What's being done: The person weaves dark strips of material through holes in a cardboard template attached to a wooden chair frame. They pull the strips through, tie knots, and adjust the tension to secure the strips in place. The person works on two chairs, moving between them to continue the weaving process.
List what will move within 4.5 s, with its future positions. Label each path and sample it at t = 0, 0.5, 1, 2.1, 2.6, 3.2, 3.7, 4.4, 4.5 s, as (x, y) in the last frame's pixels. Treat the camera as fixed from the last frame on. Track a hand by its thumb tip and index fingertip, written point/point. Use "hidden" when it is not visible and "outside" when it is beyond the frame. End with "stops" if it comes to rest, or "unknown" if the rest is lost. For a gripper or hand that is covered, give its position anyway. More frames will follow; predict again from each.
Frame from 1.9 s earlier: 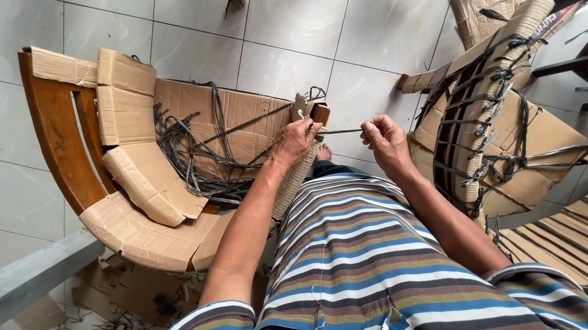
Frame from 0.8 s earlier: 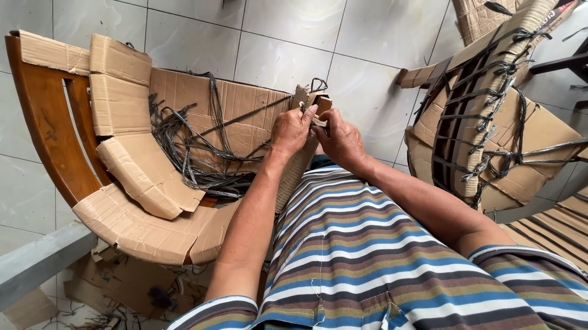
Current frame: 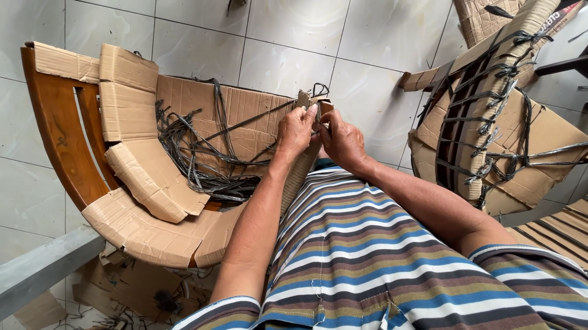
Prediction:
dark plastic tying strip: (315, 127) (315, 130) (320, 137) (323, 133) (333, 134) (320, 120) (312, 116) stops
left hand: (315, 103)/(312, 123) (314, 106)/(306, 112) (317, 145)/(314, 134) (302, 134)/(301, 144) (304, 122)/(308, 131) (326, 131)/(322, 135) (323, 129)/(319, 133) (313, 126)/(301, 112) (316, 131)/(302, 110)
right hand: (321, 127)/(324, 121) (319, 135)/(318, 132) (319, 131)/(318, 136) (351, 135)/(351, 140) (367, 136)/(365, 142) (322, 119)/(318, 116) (321, 124)/(317, 121) stops

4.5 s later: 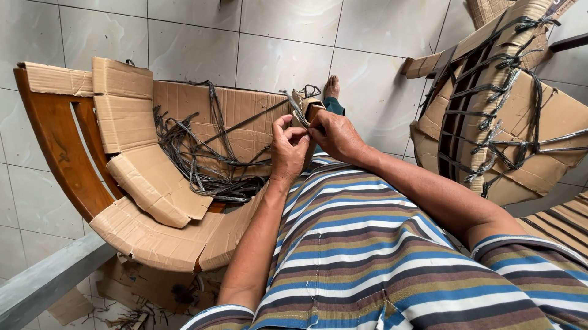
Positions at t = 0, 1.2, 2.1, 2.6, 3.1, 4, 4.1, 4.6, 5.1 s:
dark plastic tying strip: (303, 121) (310, 128) (311, 133) stops
left hand: (308, 138)/(293, 117) (312, 138)/(309, 133) (307, 167)/(294, 146) (310, 165)/(303, 165) (293, 189)/(283, 175) (278, 184)/(283, 176) (283, 183)/(285, 178) (253, 164)/(259, 175) (229, 193)/(224, 182)
right hand: (311, 132)/(312, 128) (315, 130)/(315, 134) (328, 121)/(323, 111) (280, 165)/(287, 158) (281, 162)/(283, 159) (275, 159)/(276, 161) (272, 159)/(279, 162) (264, 152)/(268, 156) (269, 155)/(272, 157)

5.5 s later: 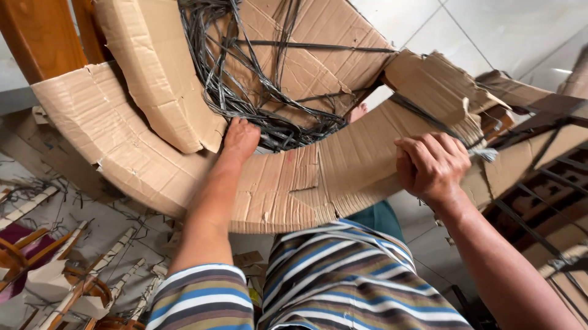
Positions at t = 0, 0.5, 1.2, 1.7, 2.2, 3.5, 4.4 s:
dark plastic tying strip: (250, 119) (307, 146) (337, 181) (374, 179) (437, 216) (411, 243) (321, 109)
left hand: (252, 135)/(254, 136) (306, 167)/(306, 173) (272, 88)/(280, 116) (170, 50)/(185, 68) (210, 99)/(207, 85) (419, 235)/(394, 234) (350, 113)/(342, 128)
right hand: (404, 147)/(400, 150) (305, 172)/(297, 146) (384, 215)/(377, 219) (554, 268)/(537, 283) outside (419, 257)/(446, 228) (390, 163)/(385, 165)

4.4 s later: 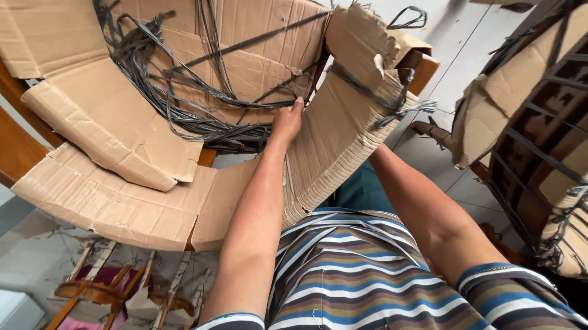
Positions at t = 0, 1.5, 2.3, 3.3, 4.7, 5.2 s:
dark plastic tying strip: (276, 105) (322, 210) (293, 222) (330, 230) (300, 214) (301, 207)
left hand: (301, 101)/(304, 116) (268, 169)/(274, 173) (310, 245)/(303, 240) (312, 209)/(308, 206) (299, 221)/(298, 212) (285, 210)/(280, 211)
right hand: (367, 133)/(364, 135) (336, 221)/(332, 222) (357, 230)/(342, 210) (384, 263)/(378, 257) (305, 207)/(304, 205) (325, 208)/(324, 207)

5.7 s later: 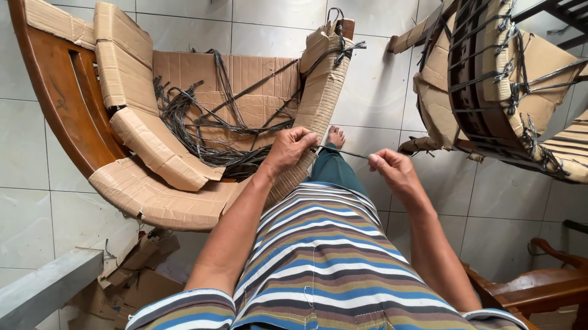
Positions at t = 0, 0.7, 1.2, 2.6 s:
dark plastic tying strip: (331, 149) (311, 132) (307, 132) (312, 136)
left hand: (320, 137)/(319, 140) (317, 141)/(316, 144) (307, 135)/(303, 125) (314, 141)/(312, 143)
right hand: (368, 156)/(367, 164) (317, 137)/(315, 134) (314, 138)/(317, 137) (318, 138)/(319, 141)

